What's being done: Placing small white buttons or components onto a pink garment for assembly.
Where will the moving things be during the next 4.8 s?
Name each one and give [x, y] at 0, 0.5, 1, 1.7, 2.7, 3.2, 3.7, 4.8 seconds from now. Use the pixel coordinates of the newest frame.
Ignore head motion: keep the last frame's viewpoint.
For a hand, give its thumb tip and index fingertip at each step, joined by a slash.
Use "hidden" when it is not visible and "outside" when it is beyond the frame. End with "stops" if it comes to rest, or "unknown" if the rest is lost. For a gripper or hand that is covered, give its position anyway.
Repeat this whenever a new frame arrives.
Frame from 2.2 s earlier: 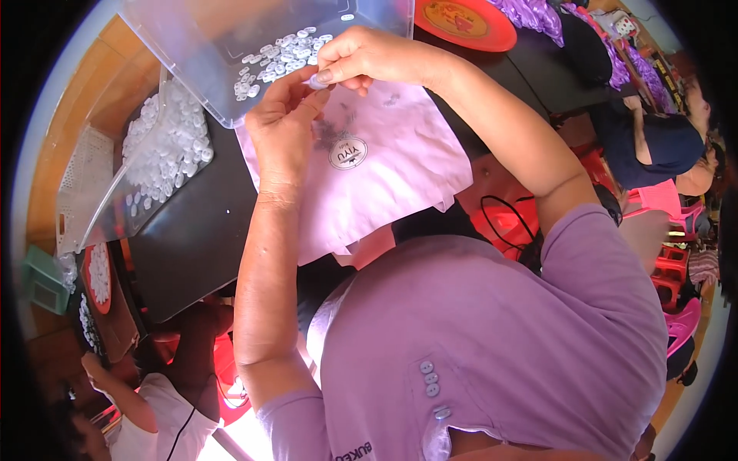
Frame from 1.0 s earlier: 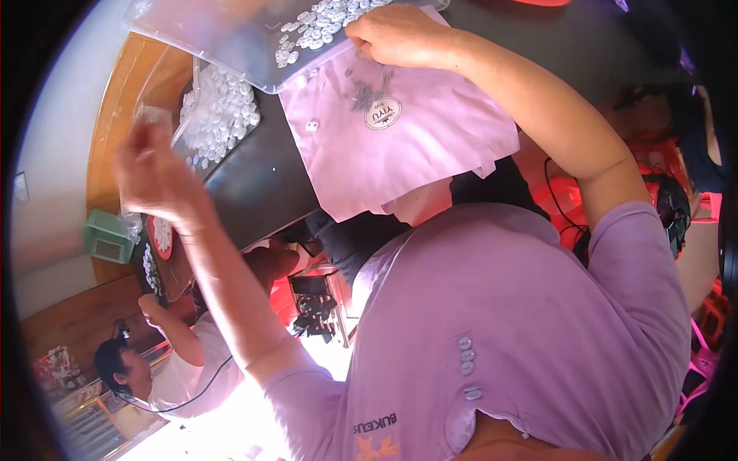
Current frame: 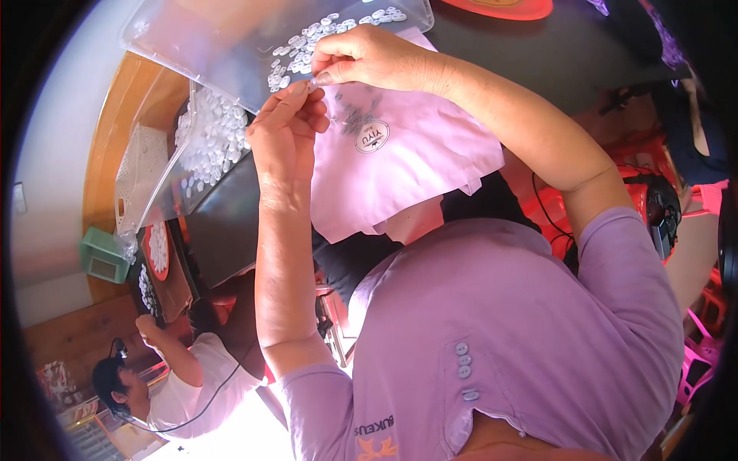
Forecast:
small white oval plastic base: [312, 84] [328, 73] hidden hidden hidden hidden hidden [326, 76]
left hand: [298, 88]/[306, 86] [326, 79]/[321, 70] [318, 86]/[317, 79] [329, 86]/[328, 82] [336, 87]/[336, 82] [329, 85]/[327, 81] [309, 86]/[308, 83] [319, 77]/[328, 78]
right hand: [320, 81]/[323, 74] [328, 69]/[339, 75] [390, 61]/[392, 60] [412, 69]/[405, 67] [406, 71]/[407, 69] [412, 57]/[408, 55] [427, 50]/[417, 48] [346, 67]/[344, 62]

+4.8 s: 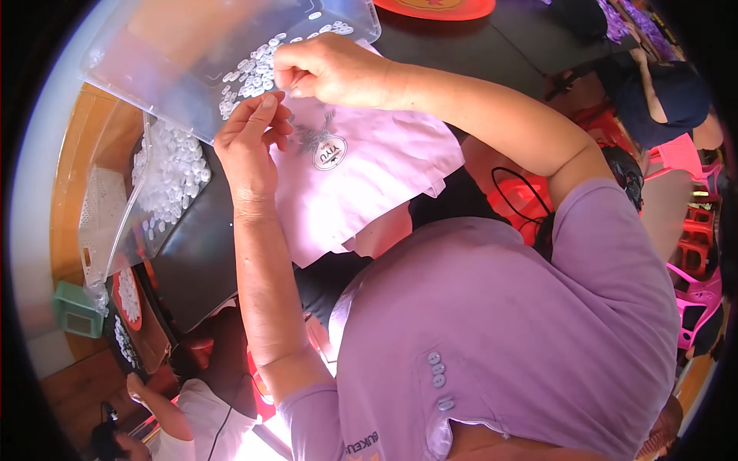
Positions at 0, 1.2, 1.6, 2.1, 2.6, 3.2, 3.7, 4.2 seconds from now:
left hand: [272, 98]/[280, 98] [275, 110]/[273, 108] [289, 106]/[289, 98] [293, 108]/[282, 111] [292, 93]/[284, 93] [271, 90]/[272, 91] stops
right hand: [298, 85]/[296, 79] [299, 74]/[302, 72] [310, 77]/[306, 73] [313, 75]/[304, 76] [303, 73]/[301, 73] [281, 79]/[282, 77] stops

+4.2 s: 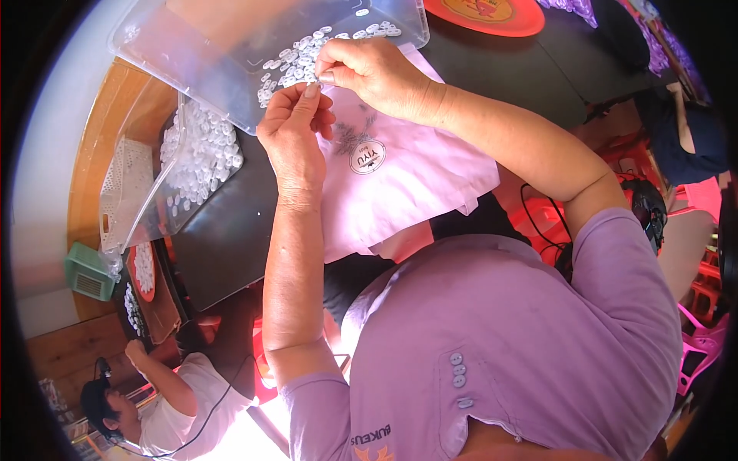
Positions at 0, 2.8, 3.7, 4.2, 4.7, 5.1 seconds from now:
small white oval plastic base: [316, 83] hidden [288, 94] [297, 88] [312, 86] [310, 87]
small white oval plastic cover: hidden hidden hidden [324, 51] [328, 63] [322, 70]
right hand: [325, 74]/[328, 69] [318, 40]/[317, 46] [335, 47]/[325, 45] [323, 48]/[320, 46] [334, 61]/[324, 55] [330, 69]/[318, 63]

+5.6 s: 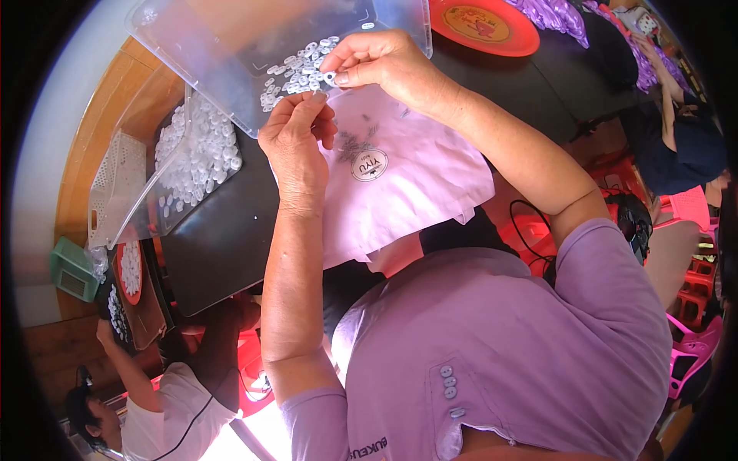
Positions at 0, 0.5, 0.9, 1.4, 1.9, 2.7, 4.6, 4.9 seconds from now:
small white oval plastic base: [318, 93] [322, 91] [326, 96] [330, 105] [330, 117] [304, 106] hidden hidden
small white oval plastic cover: [327, 80] [324, 83] [327, 89] [328, 99] [329, 112] [303, 102] hidden hidden
left hand: [316, 94]/[322, 101] [319, 94]/[324, 97] [338, 97]/[322, 82] [342, 106]/[321, 88] [342, 118]/[320, 102] [307, 105]/[289, 99] [300, 139]/[289, 130] [296, 148]/[288, 133]

